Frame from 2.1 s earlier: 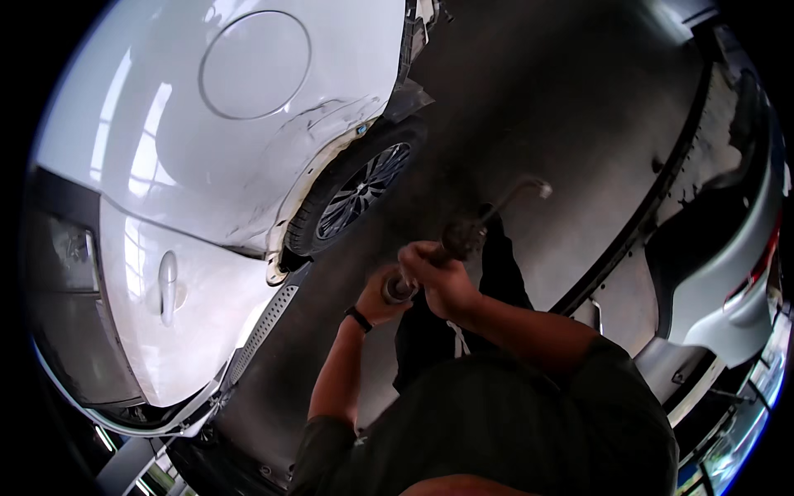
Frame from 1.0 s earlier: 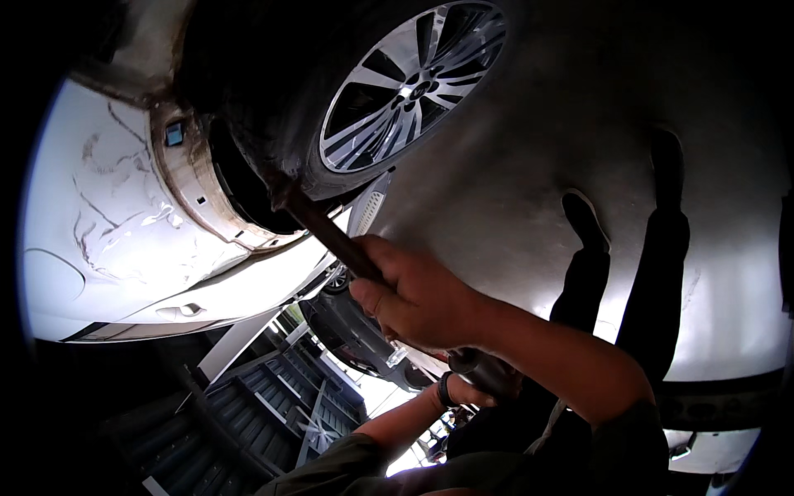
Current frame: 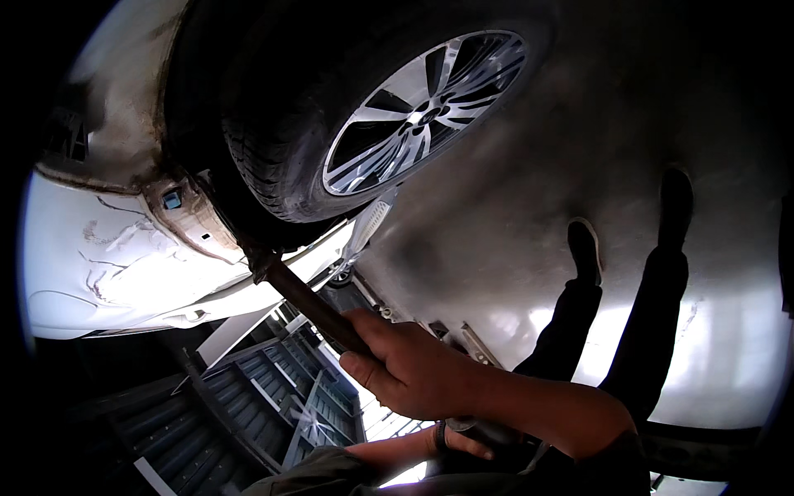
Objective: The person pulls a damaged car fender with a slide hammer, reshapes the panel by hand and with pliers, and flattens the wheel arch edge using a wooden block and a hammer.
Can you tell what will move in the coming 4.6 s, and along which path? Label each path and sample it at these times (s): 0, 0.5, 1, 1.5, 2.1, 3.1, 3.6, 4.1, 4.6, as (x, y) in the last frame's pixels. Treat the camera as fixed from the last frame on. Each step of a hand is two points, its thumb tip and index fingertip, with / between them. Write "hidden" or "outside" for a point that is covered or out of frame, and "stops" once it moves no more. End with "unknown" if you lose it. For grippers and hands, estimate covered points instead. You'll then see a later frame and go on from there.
slide hammer with hooked tip: (341, 331) (398, 329) (501, 336) (556, 349) (696, 322) (722, 297) (702, 306) (705, 349) hidden
left hand: (487, 460)/(518, 430) (500, 469)/(522, 440) outside/(524, 449) outside unknown
right hand: (346, 362)/(352, 345) (391, 400)/(410, 387) (429, 444)/(450, 447) (436, 481)/(450, 489) outside outside/(539, 486) outside/(538, 475) (591, 481)/(595, 485) (653, 381)/(650, 375)

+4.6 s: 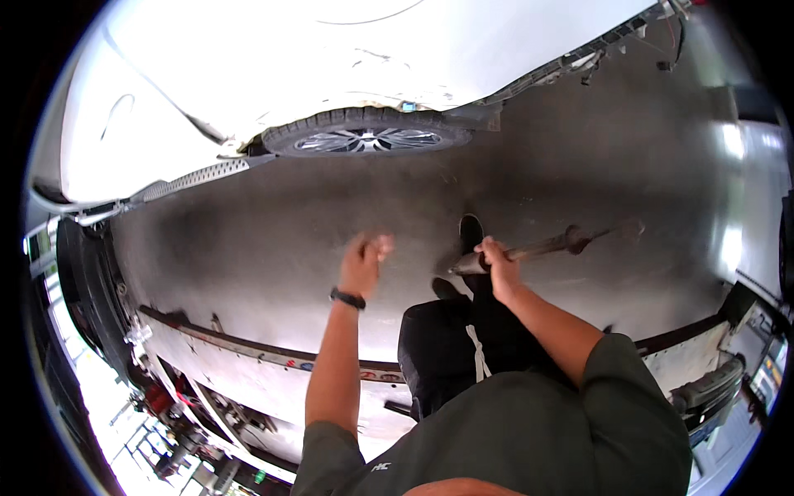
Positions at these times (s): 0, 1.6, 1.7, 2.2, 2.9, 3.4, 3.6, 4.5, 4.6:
slide hammer with hooked tip: (536, 249) (457, 246) (451, 241) (458, 241) (460, 236) stops
left hand: (374, 243)/(379, 232) (347, 105)/(346, 95) (344, 101)/(346, 91) (343, 104)/(348, 89) (348, 105)/(351, 89) (354, 109)/(374, 106) (329, 102)/(346, 89) (341, 99)/(366, 89) (343, 99)/(365, 90)
right hand: (487, 240)/(480, 252) (438, 245)/(436, 256) (438, 241)/(434, 252) (442, 244)/(444, 247) (446, 243)/(449, 246) (407, 132)/(397, 123) (414, 109)/(393, 109) (403, 114)/(411, 108) (408, 112)/(412, 106)

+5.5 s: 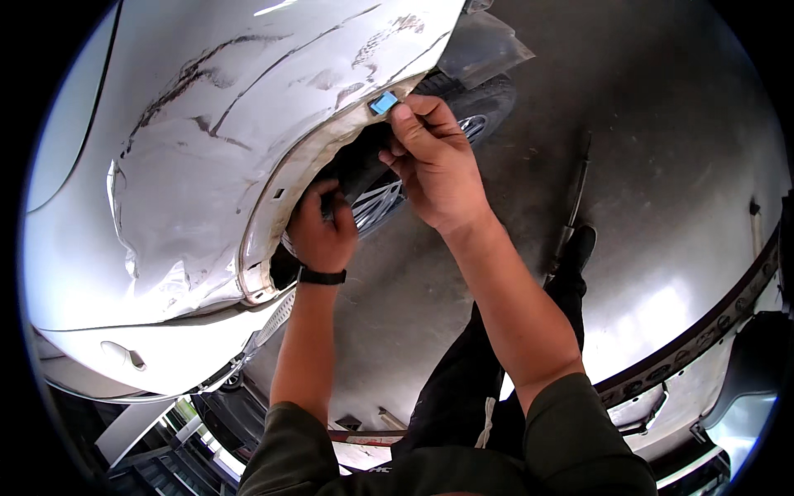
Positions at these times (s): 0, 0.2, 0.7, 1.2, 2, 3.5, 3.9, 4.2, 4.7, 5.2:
left hand: (334, 201)/(329, 187) (345, 181)/(334, 171) (354, 180)/(336, 161) (326, 253)/(312, 236) (286, 287)/(273, 268) (270, 289)/(259, 278) (271, 281)/(267, 270) (270, 271)/(267, 267) (279, 280)/(268, 263) (267, 278)/(255, 255)
right hand: (402, 109)/(401, 107) (404, 112)/(407, 102) (412, 126)/(409, 113) (340, 173)/(306, 195) (292, 272)/(264, 240) (266, 277)/(251, 273) (270, 269)/(264, 271) (269, 258)/(263, 267) (286, 237)/(277, 238) (275, 260)/(257, 235)

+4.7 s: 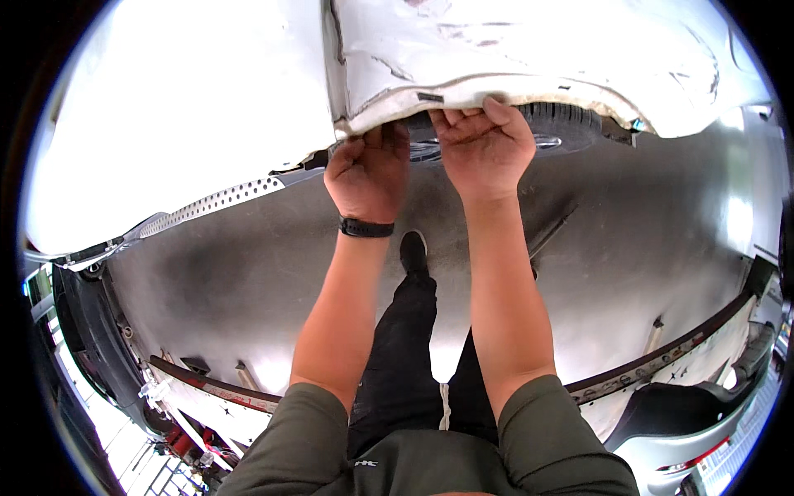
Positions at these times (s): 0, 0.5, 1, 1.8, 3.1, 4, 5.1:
left hand: (356, 138)/(361, 110) (352, 125)/(359, 89) (410, 99)/(399, 90) (352, 116)/(364, 80) (344, 111)/(359, 80) (437, 125)/(449, 92) (539, 104)/(566, 61)
right hand: (485, 106)/(476, 97) (465, 113)/(439, 72) (437, 104)/(439, 88) (472, 114)/(462, 64) (603, 122)/(601, 106) (611, 120)/(604, 99) (607, 126)/(603, 101)

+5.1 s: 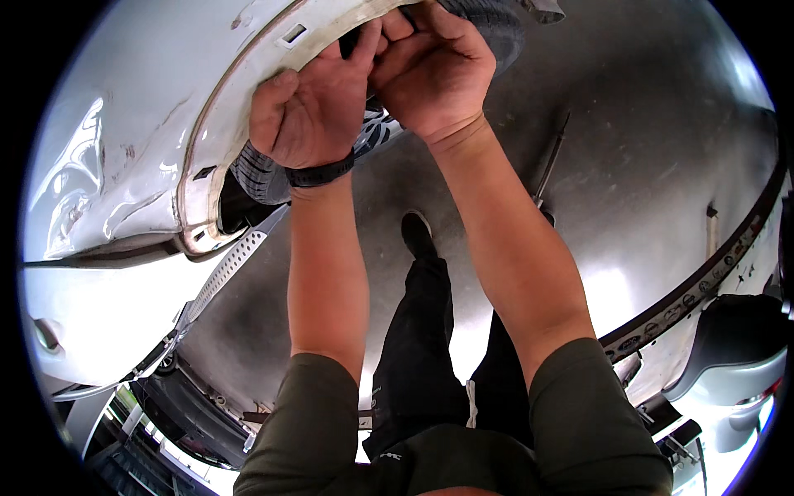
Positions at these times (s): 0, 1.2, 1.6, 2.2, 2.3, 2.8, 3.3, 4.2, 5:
curved metal pry bar with dark handle: (631, 372) (631, 372) (631, 372) (631, 372) (631, 372) (631, 372) (631, 372) (631, 372) (612, 389)
left hand: (286, 79)/(273, 5) (317, 96)/(292, 74) (310, 100)/(293, 69) (299, 98)/(280, 71) (295, 98)/(274, 71) (292, 97)/(272, 72) (294, 97)/(273, 73) (259, 100)/(236, 83) (241, 114)/(219, 104)
right hand: (451, 8)/outside (413, 22)/(315, 14) (335, 50)/(275, 49) (306, 33)/(261, 16) (305, 30)/(260, 13) (324, 41)/(271, 26) (310, 54)/(254, 40) (288, 44)/(270, 48) (586, 394)/(585, 395)

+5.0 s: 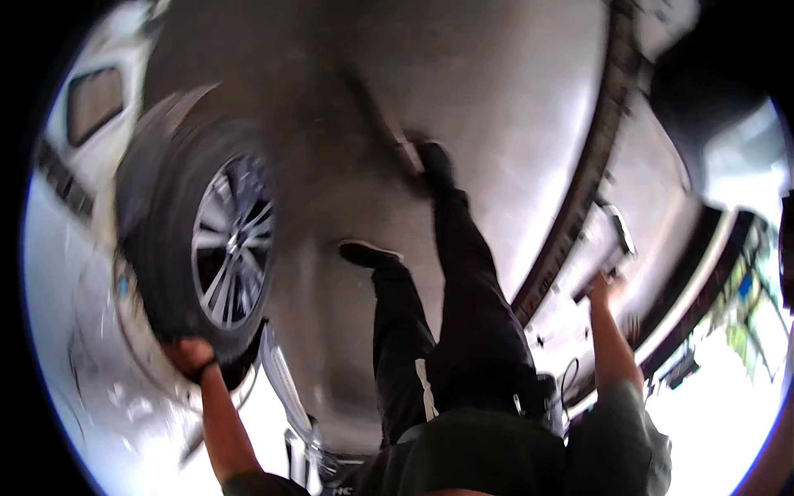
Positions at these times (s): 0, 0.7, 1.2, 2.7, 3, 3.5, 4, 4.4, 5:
curved metal pry bar with dark handle: (617, 254) (575, 218) (204, 381) (185, 367) (181, 365) (186, 363) (190, 370) (187, 362) (189, 359)
left hand: (184, 328)/(173, 332) (184, 318)/(171, 316) (198, 322)/(176, 308) (171, 307)/(173, 292) (178, 308)/(165, 301) (174, 309)/(172, 294) (175, 313)/(171, 300) (175, 303)/(171, 293) (174, 287)/(167, 277)
right hand: (604, 265)/(608, 264) (576, 286)/(582, 283) (326, 344)/(335, 336) (299, 328)/(309, 321) (287, 327)/(299, 313) (294, 319)/(305, 300) (302, 329)/(311, 304) (293, 313)/(305, 297) (286, 301)/(296, 284)

